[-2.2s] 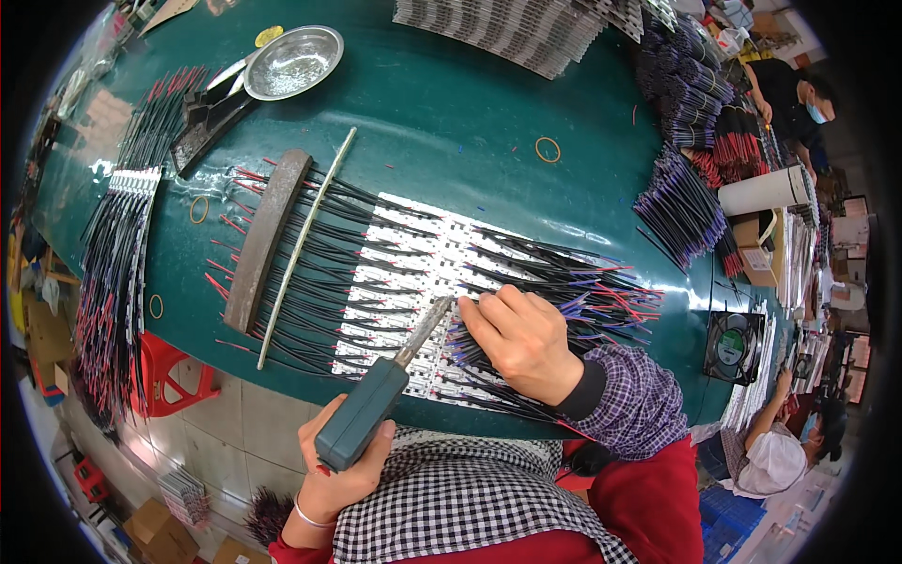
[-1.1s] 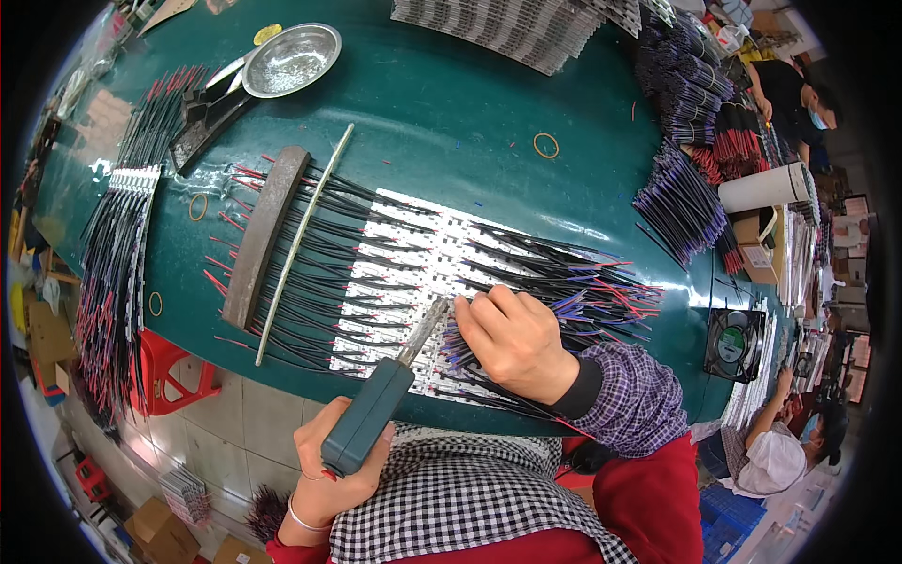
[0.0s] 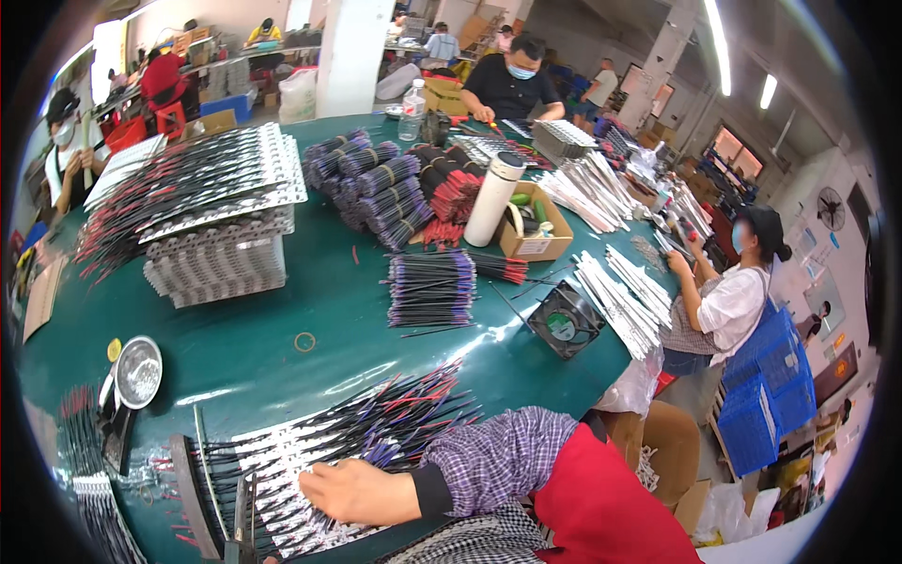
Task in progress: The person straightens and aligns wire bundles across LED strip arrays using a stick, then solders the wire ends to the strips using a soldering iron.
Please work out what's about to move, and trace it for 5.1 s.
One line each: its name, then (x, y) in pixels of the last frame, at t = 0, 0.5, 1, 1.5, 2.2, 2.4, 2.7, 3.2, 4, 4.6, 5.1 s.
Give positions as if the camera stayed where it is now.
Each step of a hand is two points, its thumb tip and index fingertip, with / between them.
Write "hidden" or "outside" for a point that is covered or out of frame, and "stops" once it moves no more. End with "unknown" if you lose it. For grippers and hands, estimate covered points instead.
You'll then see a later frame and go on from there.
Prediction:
teal soldering gun: (240, 543) outside outside outside outside outside outside outside hidden hidden outside
handful of black wires with purple tips: (352, 479) (372, 477) (366, 484) (364, 483) (364, 481) (365, 482) (364, 481) (364, 482) (342, 476) (342, 469) (375, 485)
right hand: (332, 502)/(312, 483) (363, 484)/(327, 477) (351, 494)/(332, 482) (352, 495)/(332, 482) (351, 494)/(331, 483) (351, 495)/(332, 482) (353, 493)/(332, 482) (352, 495)/(333, 486) (324, 505)/(325, 497) (313, 508)/(312, 497) (360, 495)/(328, 485)

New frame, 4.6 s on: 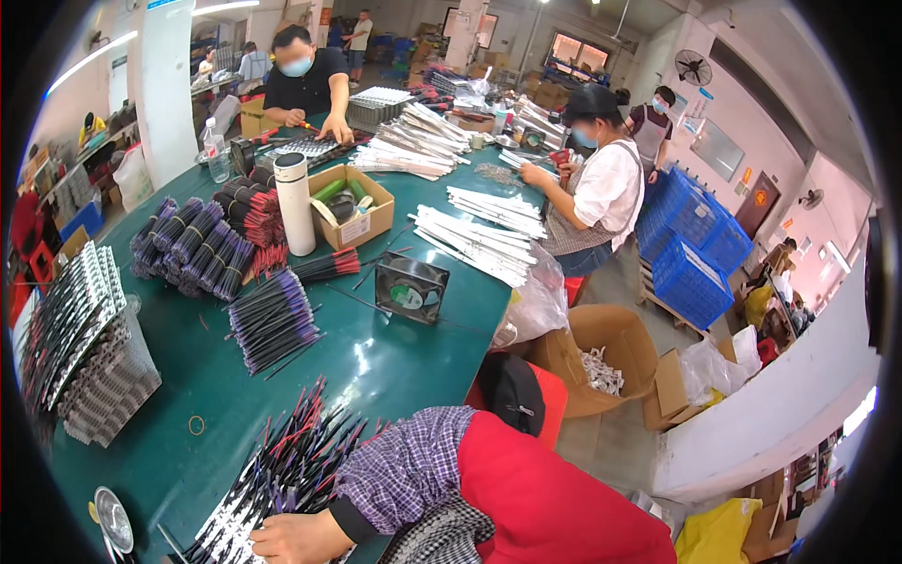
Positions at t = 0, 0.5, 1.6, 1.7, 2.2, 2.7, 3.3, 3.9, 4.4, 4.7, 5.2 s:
handful of black wires with purple tips: (293, 519) (319, 525) (315, 529) (316, 529) (313, 526) (316, 532) (314, 531) (315, 532) (314, 534) (313, 538) (321, 532)
right hand: outside/(284, 556) (315, 539)/(283, 541) (317, 546)/(294, 544) (317, 546)/(293, 544) (315, 543)/(294, 542) (318, 548)/(292, 544) (317, 545)/(291, 545) (316, 549)/(294, 546) (321, 548)/(289, 549) stops

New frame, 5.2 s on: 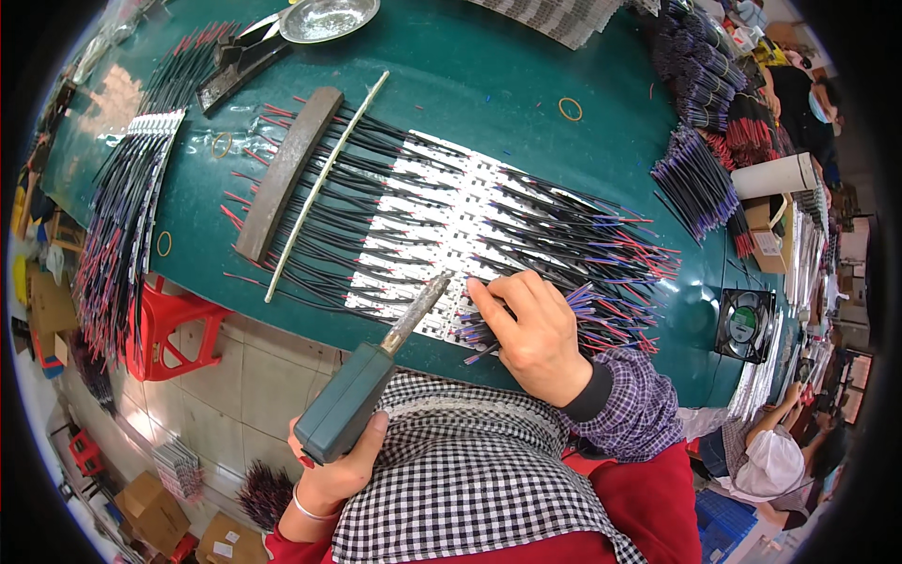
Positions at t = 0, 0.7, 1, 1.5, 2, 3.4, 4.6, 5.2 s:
teal soldering gun: (354, 391) (373, 395) (361, 405) (373, 401) (339, 406) (355, 408) (361, 418) (372, 416)
handful of black wires with purple tips: (524, 317) (519, 319) (519, 321) (516, 321) (512, 325) (513, 334) stops
left hand: (380, 418)/(369, 400) (386, 422)/(376, 409) (379, 431)/(369, 410) (386, 426)/(375, 411) (370, 431)/(360, 418) (376, 433)/(365, 416) (374, 440)/(366, 427) (382, 439)/(372, 425)
right hand: (495, 319)/(477, 284) (483, 322)/(476, 295) (483, 324)/(476, 296) (482, 324)/(477, 300) (478, 332)/(473, 302) (487, 336)/(470, 306) (482, 341)/(464, 312) (477, 342)/(468, 317)

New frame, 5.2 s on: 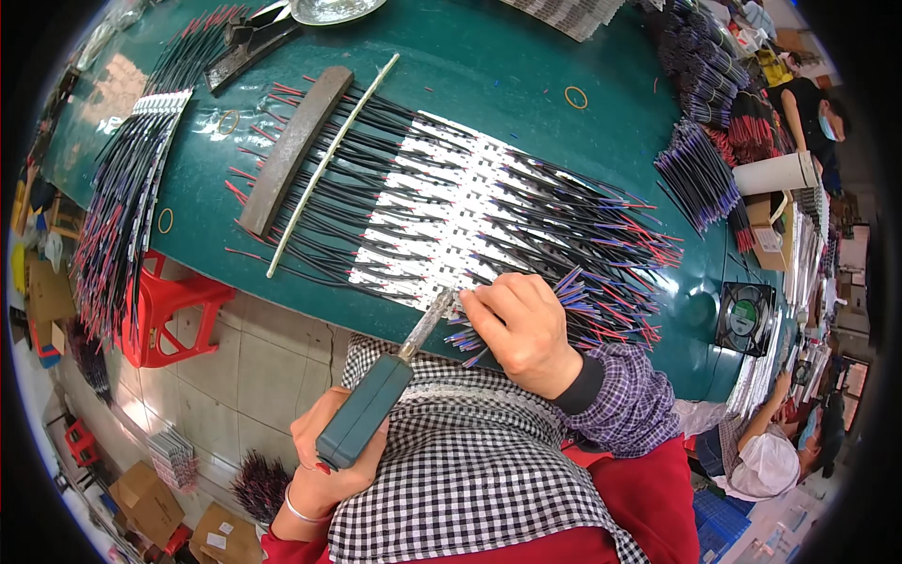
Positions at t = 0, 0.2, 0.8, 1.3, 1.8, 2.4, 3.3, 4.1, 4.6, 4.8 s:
teal soldering gun: (372, 398) (372, 399) (285, 345) (286, 378) (348, 411) (360, 408) (362, 414) (204, 333) (192, 178) (206, 155)
handful of black wires with purple tips: (513, 317) (508, 320) (498, 322) (500, 323) (511, 330) (506, 329) (508, 334) (508, 331) (678, 209) (681, 187)
left hand: (381, 422)/(371, 406) (380, 423)/(369, 404) (330, 396)/(321, 375) (324, 405)/(300, 374) (368, 433)/(358, 417) (373, 435)/(365, 419) (372, 435)/(359, 421) (250, 368)/(226, 321) (201, 188)/(202, 203) (205, 178)/(191, 194)
right hand: (480, 323)/(472, 297) (473, 328)/(467, 303) (455, 339)/(452, 296) (462, 327)/(456, 289) (478, 337)/(457, 311) (471, 334)/(463, 311) (468, 340)/(460, 314) (475, 340)/(463, 314) (667, 204)/(665, 175) (663, 195)/(669, 184)

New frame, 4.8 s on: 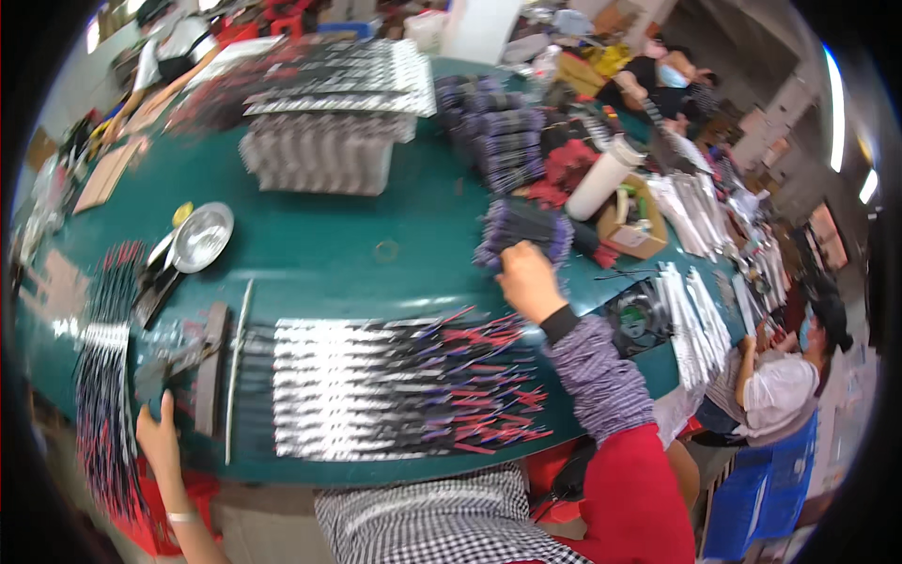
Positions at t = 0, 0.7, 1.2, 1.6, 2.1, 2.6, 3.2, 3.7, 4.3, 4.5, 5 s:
long pale stick: (234, 372) (226, 356) (275, 461) (313, 513) (313, 488) (298, 446) (296, 396) (305, 366) (397, 358) (398, 361) (438, 382)
handful of black wires with purple tips: (513, 259) (498, 267) (535, 236) (515, 245) (510, 255) (478, 278) (455, 324) (454, 320) (461, 319) (502, 292) (388, 258)
left hand: (161, 397)/(155, 410) (228, 424)/(215, 416) (279, 531)/(277, 521) outside/(316, 552) (314, 524)/(321, 518) (304, 474)/(300, 465) (297, 450)/(295, 441) (309, 433)/(303, 418) (351, 438)/(351, 403) (366, 447)/(366, 404) (424, 447)/(417, 406)
right hand: (502, 276)/(501, 264) (481, 279)/(481, 272) (521, 242)/(529, 241) (522, 211)/(517, 220) (498, 233)/(498, 242) (459, 285)/(463, 287) (458, 324)/(446, 313) (462, 326)/(448, 311) (464, 322)/(452, 308) (501, 292)/(496, 281) (366, 288)/(366, 284)

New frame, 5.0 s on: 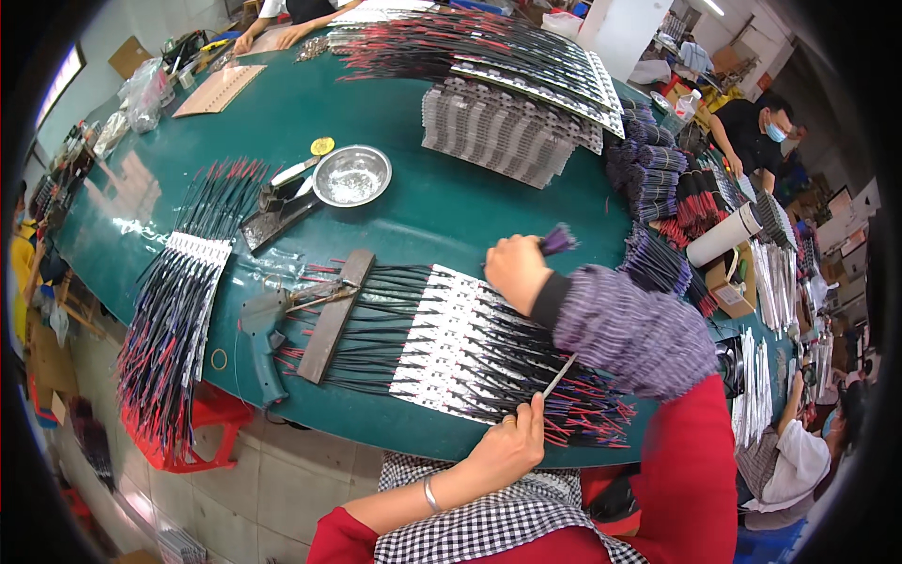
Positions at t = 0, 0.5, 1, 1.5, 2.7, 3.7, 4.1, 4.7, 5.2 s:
teal soldering gun: (264, 316) (264, 316) (264, 316) (264, 316) (264, 316) (284, 345) (360, 354) (412, 354) (420, 353)
long pale stick: (561, 375) (598, 318) (513, 471) (471, 292) (407, 316) stops
handful of black wires with purple tips: (536, 248) (510, 288) (505, 295) (524, 298) (527, 272) (522, 307) (523, 312) (513, 309) (513, 308)
left hand: (522, 433)/(534, 392) (549, 426)/(547, 409) (428, 489)/(463, 467) (400, 395)/(402, 363) (327, 380)/(308, 353) (312, 391)/(286, 355) (395, 407)/(350, 368) (427, 397)/(410, 376) (428, 398)/(419, 384)
right hand: (507, 270)/(507, 266) (490, 276)/(488, 269) (485, 283)/(485, 274) (501, 283)/(499, 274) (495, 278)/(493, 270) (506, 317)/(485, 291) (511, 322)/(490, 300) (498, 319)/(479, 304) (491, 321)/(479, 305)

